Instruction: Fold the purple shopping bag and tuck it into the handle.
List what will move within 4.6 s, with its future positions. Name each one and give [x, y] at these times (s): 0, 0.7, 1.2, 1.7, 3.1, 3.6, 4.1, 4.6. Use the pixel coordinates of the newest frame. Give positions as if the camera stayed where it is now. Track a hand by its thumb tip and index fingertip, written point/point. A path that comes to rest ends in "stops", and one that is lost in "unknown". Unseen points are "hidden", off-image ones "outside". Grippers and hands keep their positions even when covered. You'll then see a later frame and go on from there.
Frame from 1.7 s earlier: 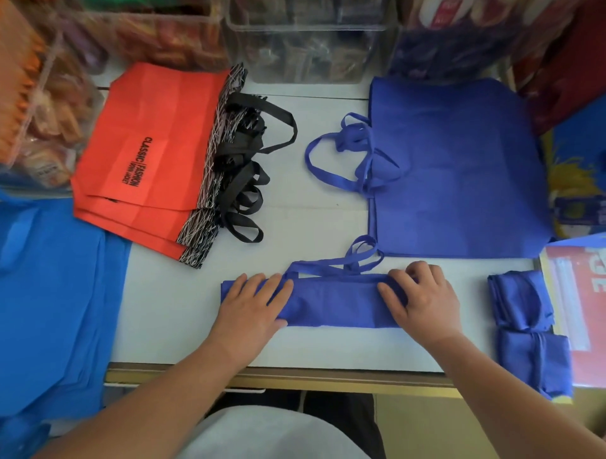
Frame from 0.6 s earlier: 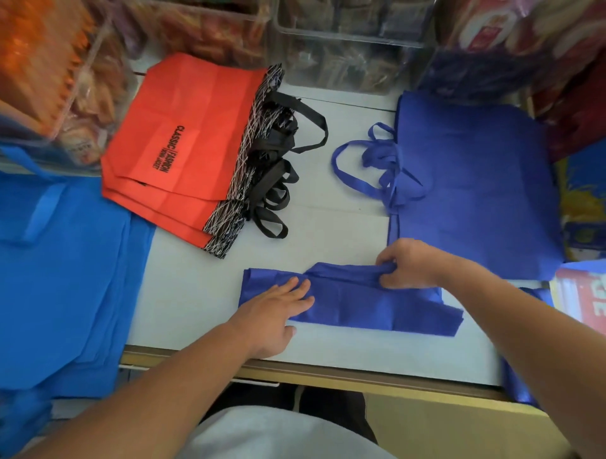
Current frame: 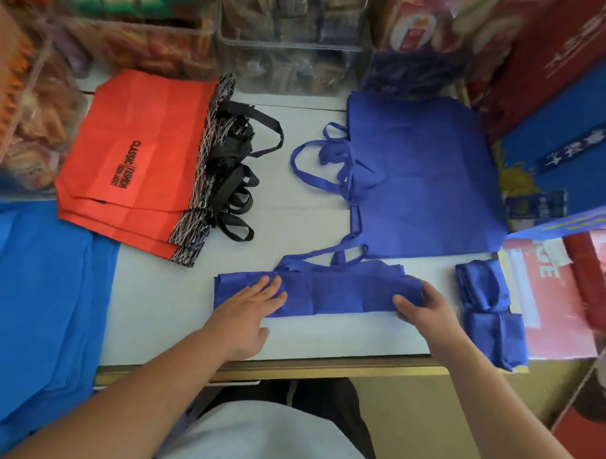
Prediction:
purple shopping bag: [320, 292] [304, 273] [306, 235] [302, 244] [319, 268] [314, 270] [301, 285] [297, 288]
left hand: [270, 322]/[288, 286] [247, 339]/[260, 319] [290, 326]/[292, 310] [292, 311]/[281, 313] [309, 303]/[294, 295] [265, 305]/[262, 296] [288, 318]/[296, 299] [286, 331]/[297, 297]
right hand: [394, 298]/[401, 279] [363, 227]/[375, 217] [290, 277]/[291, 259] [289, 286]/[287, 270] [323, 238]/[329, 216] [323, 238]/[326, 219] [312, 253]/[309, 237] [308, 266]/[311, 234]

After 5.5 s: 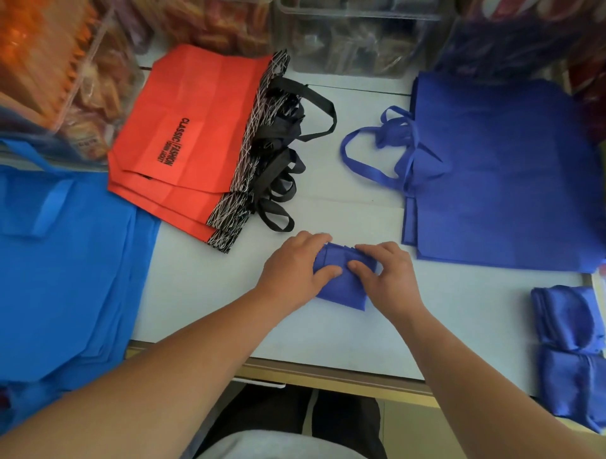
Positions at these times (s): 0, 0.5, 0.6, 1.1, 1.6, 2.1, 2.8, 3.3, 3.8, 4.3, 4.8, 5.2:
purple shopping bag: [343, 277] [345, 274] [336, 275] [351, 278] [354, 287] [355, 287] [361, 271] [365, 267] [365, 265] [367, 265] [367, 269] [379, 287]
left hand: [336, 268]/[330, 243] [329, 278]/[334, 258] [336, 278]/[340, 259] [306, 301]/[300, 297] [296, 288]/[295, 282] [280, 261]/[279, 281] [293, 304]/[291, 301] [289, 304]/[282, 293] [304, 254]/[297, 269] [310, 258]/[302, 274] [313, 266]/[310, 285] [315, 279]/[317, 296]
right hand: [354, 263]/[355, 249] [356, 263]/[362, 241] [345, 266]/[344, 244] [347, 274]/[340, 253] [350, 283]/[343, 264] [336, 282]/[341, 268] [326, 273]/[341, 239] [331, 272]/[342, 236] [321, 277]/[339, 237] [334, 271]/[342, 240] [356, 267]/[343, 247] [378, 268]/[405, 248]

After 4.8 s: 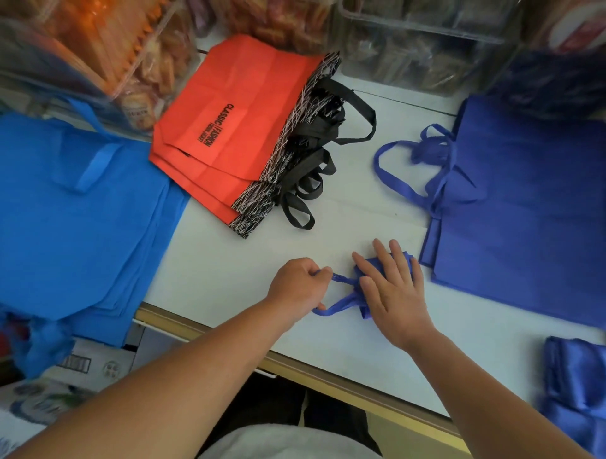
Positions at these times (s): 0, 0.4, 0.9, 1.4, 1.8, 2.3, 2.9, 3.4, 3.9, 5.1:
purple shopping bag: [379, 280] [387, 301] [401, 325] [486, 409] [529, 413] [508, 408] [507, 447] [521, 416] [533, 380] [489, 379]
left hand: [326, 268]/[319, 285] [325, 280]/[325, 297] [325, 308]/[321, 327] [477, 349]/[464, 373] [521, 391]/[494, 351] [479, 353]/[457, 338] [492, 346]/[458, 356] [502, 373]/[490, 390] [476, 357]/[456, 331] [522, 346]/[454, 324]
right hand: [368, 277]/[359, 255] [391, 282]/[421, 268] [414, 327]/[416, 313] [476, 415]/[497, 398] [484, 396]/[510, 385] [485, 398]/[533, 408] outside [517, 422]/[510, 398] [534, 376]/[580, 357] [456, 364]/[481, 335]

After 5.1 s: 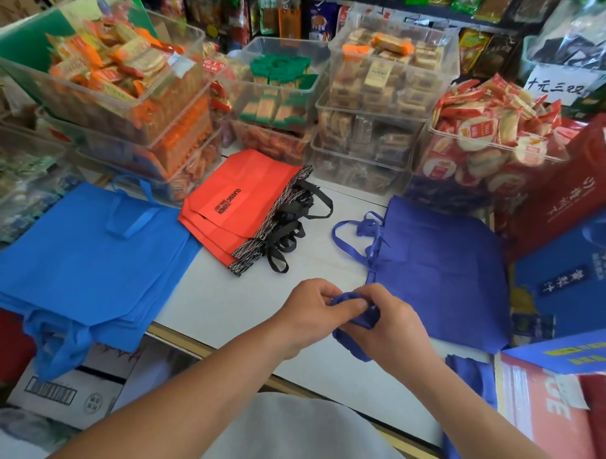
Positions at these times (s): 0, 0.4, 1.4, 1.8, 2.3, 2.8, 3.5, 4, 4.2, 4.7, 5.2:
purple shopping bag: [358, 325] [349, 312] [475, 359] [521, 390] [512, 374] [502, 389] [469, 381] [424, 413] [426, 414] [424, 409] [424, 409]
left hand: [365, 301]/[346, 302] [329, 278]/[338, 292] [457, 317]/[455, 335] [493, 358]/[490, 362] [477, 336]/[478, 346] [499, 362]/[503, 351] [460, 374]/[447, 356] [421, 400]/[410, 394] [415, 382]/[400, 389] [390, 307]/[379, 302] [380, 272]/[379, 270]
right hand: [345, 320]/[353, 301] [339, 310]/[341, 287] [466, 352]/[476, 342] [505, 389]/[524, 375] [509, 379]/[533, 372] [509, 379]/[514, 374] [490, 378]/[485, 370] [466, 416]/[465, 390] [473, 400]/[467, 387] [445, 334]/[441, 331] [458, 320]/[454, 317]

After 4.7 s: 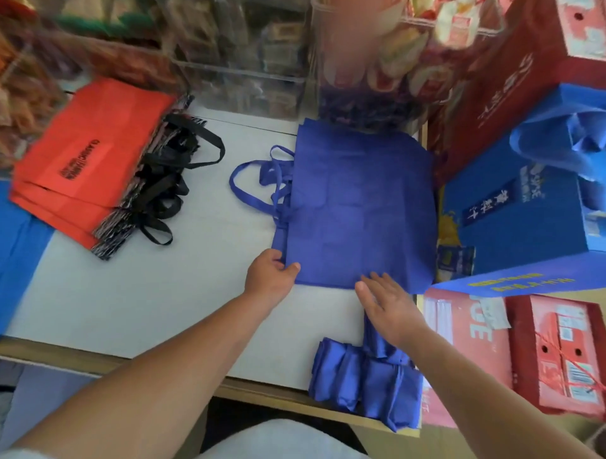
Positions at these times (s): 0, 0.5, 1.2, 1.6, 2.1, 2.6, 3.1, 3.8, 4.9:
purple shopping bag: [362, 206] [348, 210] [229, 240] [228, 280] [236, 274] [195, 279] [223, 296] [221, 291] [221, 311]
left hand: [297, 264]/[285, 261] [265, 231]/[260, 229] [133, 287]/[136, 271] [150, 343]/[156, 296] [143, 315]/[149, 302] [111, 270]/[109, 266] [125, 279]/[138, 266] [145, 317]/[168, 286] [162, 313]/[183, 298]
right hand: [357, 287]/[361, 279] [362, 274]/[367, 265] [200, 310]/[224, 292] [179, 343]/[209, 317] [210, 340]/[238, 306] [212, 390]/[238, 334] [269, 295]/[281, 292] [202, 321]/[219, 301] [258, 297]/[283, 287]

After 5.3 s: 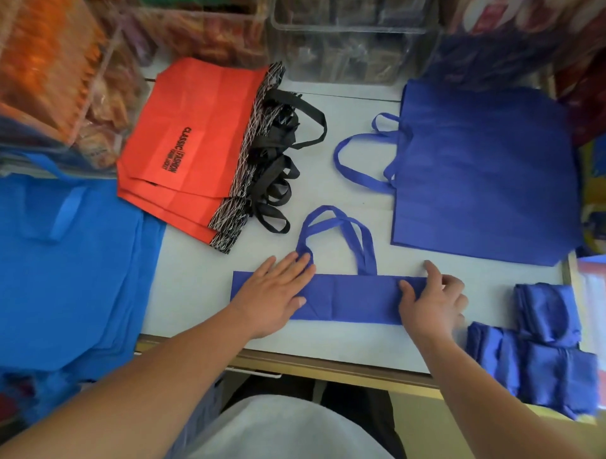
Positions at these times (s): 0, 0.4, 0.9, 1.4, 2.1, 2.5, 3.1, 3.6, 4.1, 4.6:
purple shopping bag: [341, 297] [344, 299] [333, 271] [337, 229] [329, 258] [354, 274] [365, 265] [360, 243] [354, 248] [332, 284]
left hand: [299, 296]/[310, 264] [281, 299]/[292, 267] [270, 325]/[276, 309] [307, 309]/[312, 288] [304, 290]/[297, 307] [301, 299]/[343, 276] [346, 301]/[341, 253] [350, 272]/[350, 239] [340, 303]/[351, 269] [320, 282]/[310, 290]
right hand: [407, 283]/[428, 266] [413, 280]/[448, 279] [392, 214]/[404, 222] [317, 287]/[314, 281] [321, 367]/[315, 296] [352, 320]/[342, 302] [375, 252]/[373, 257] [364, 212]/[377, 190] [360, 207]/[370, 211] [335, 257]/[340, 266]

